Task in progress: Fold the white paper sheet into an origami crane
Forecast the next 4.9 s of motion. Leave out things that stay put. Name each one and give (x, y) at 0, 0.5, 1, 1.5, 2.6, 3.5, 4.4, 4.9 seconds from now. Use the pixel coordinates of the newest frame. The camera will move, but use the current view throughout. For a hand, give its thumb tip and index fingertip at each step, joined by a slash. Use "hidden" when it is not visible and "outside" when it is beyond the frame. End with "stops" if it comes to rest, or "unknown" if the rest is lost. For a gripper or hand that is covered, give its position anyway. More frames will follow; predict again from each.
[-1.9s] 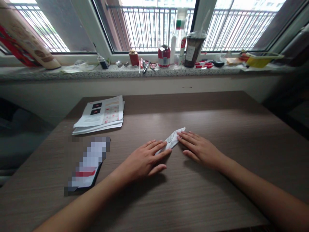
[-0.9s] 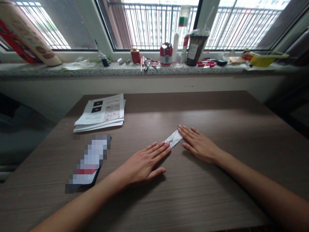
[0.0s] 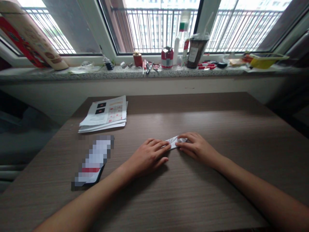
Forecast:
folded white origami paper: (172, 142) (171, 145) (172, 145) (170, 147) (171, 142) (171, 144) (172, 148) (172, 149)
left hand: (167, 160)/(172, 148) (167, 155)/(172, 148) (166, 152)/(171, 148) (168, 155)/(173, 147) (167, 153)/(171, 145) (165, 152)/(170, 149) (167, 146)/(168, 146) (168, 148)/(168, 149)

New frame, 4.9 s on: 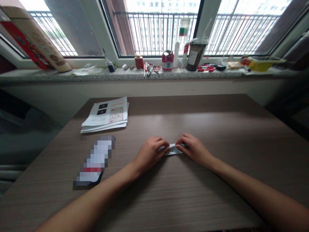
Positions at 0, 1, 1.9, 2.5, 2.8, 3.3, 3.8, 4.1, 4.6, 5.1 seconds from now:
folded white origami paper: (172, 150) (166, 149) (171, 152) (172, 151) (172, 151) (173, 147) (175, 154) (175, 155) (175, 153) (175, 148)
left hand: (169, 148)/(168, 149) (166, 146)/(167, 146) (168, 152)/(169, 150) (167, 153)/(168, 152) (167, 153)/(168, 152) (169, 166)/(175, 154) (172, 172)/(180, 157) (172, 173)/(180, 156) (171, 172)/(180, 157) (173, 165)/(179, 148)
right hand: (177, 146)/(178, 148) (177, 149)/(172, 141) (176, 148)/(175, 147) (176, 150)/(176, 150) (177, 151)/(175, 151) (181, 156)/(174, 151) (182, 157)/(173, 145) (180, 158)/(171, 144) (177, 141)/(170, 129) (177, 141)/(169, 131)

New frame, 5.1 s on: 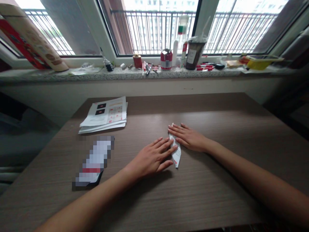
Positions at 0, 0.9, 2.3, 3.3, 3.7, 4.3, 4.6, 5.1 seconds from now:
left hand: (173, 164)/(178, 148) (171, 166)/(178, 152) (170, 153)/(173, 147) (168, 149)/(169, 148) (167, 146)/(168, 146) (166, 144)/(166, 145) (166, 142)/(164, 141) (168, 144)/(170, 138)
right hand: (177, 140)/(168, 130) (182, 146)/(175, 143) (179, 148)/(176, 147) (178, 147)/(174, 147) (177, 147)/(175, 147) (174, 142)/(175, 145) (174, 142)/(177, 144) (174, 142)/(172, 140)

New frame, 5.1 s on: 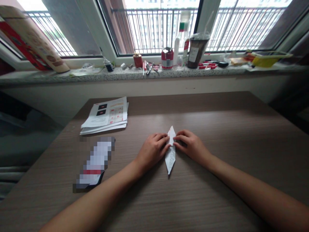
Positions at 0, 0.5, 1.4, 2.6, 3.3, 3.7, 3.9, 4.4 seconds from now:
folded white origami paper: (170, 150) (172, 147) (171, 139) (172, 138) (173, 141) (174, 144) (174, 143) (172, 149)
left hand: (170, 145)/(172, 139) (172, 156)/(175, 146) (171, 154)/(172, 141) (170, 157)/(175, 144) (168, 149)/(170, 142) (168, 148)/(167, 145) (168, 148)/(168, 144) (167, 146)/(171, 147)
right hand: (175, 143)/(174, 141) (178, 141)/(174, 139) (176, 147)/(172, 133) (179, 149)/(175, 131) (183, 147)/(176, 140) (182, 147)/(178, 143) (183, 146)/(179, 143) (181, 139)/(179, 140)

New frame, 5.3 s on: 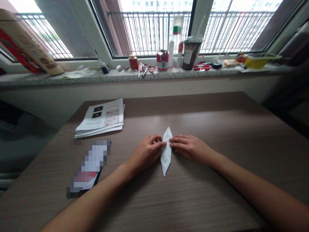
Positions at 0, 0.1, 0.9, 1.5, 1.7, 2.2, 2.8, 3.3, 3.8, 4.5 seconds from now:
folded white origami paper: (166, 150) (167, 150) (169, 150) (168, 144) (167, 139) (167, 138) (165, 137) (164, 137) (166, 140) (167, 138)
left hand: (162, 148)/(168, 145) (162, 150)/(169, 145) (162, 151)/(167, 148) (164, 151)/(165, 150) (162, 149)/(165, 148) (163, 145)/(163, 147) (163, 143)/(163, 143) (165, 147)/(165, 140) (163, 147)/(166, 143) (162, 155)/(168, 143)
right hand: (176, 151)/(169, 146) (177, 150)/(170, 146) (176, 151)/(171, 150) (175, 149)/(172, 149) (174, 148)/(172, 148) (173, 145)/(173, 146) (172, 145)/(169, 143) (172, 151)/(166, 144) (174, 152)/(167, 140) (174, 149)/(167, 137)

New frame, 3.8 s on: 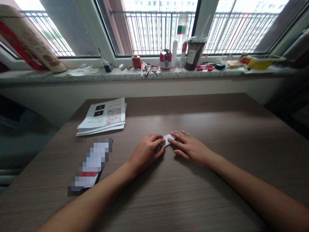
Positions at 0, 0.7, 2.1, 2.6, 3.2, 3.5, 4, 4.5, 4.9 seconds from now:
left hand: (164, 147)/(167, 143) (163, 155)/(169, 144) (166, 159)/(171, 145) (165, 153)/(169, 145) (163, 148)/(165, 146) stops
right hand: (175, 152)/(168, 140) (176, 149)/(169, 137) (178, 144)/(172, 134) (178, 147)/(171, 141) (178, 147)/(172, 142) (178, 146)/(173, 143) (176, 144)/(175, 144) stops

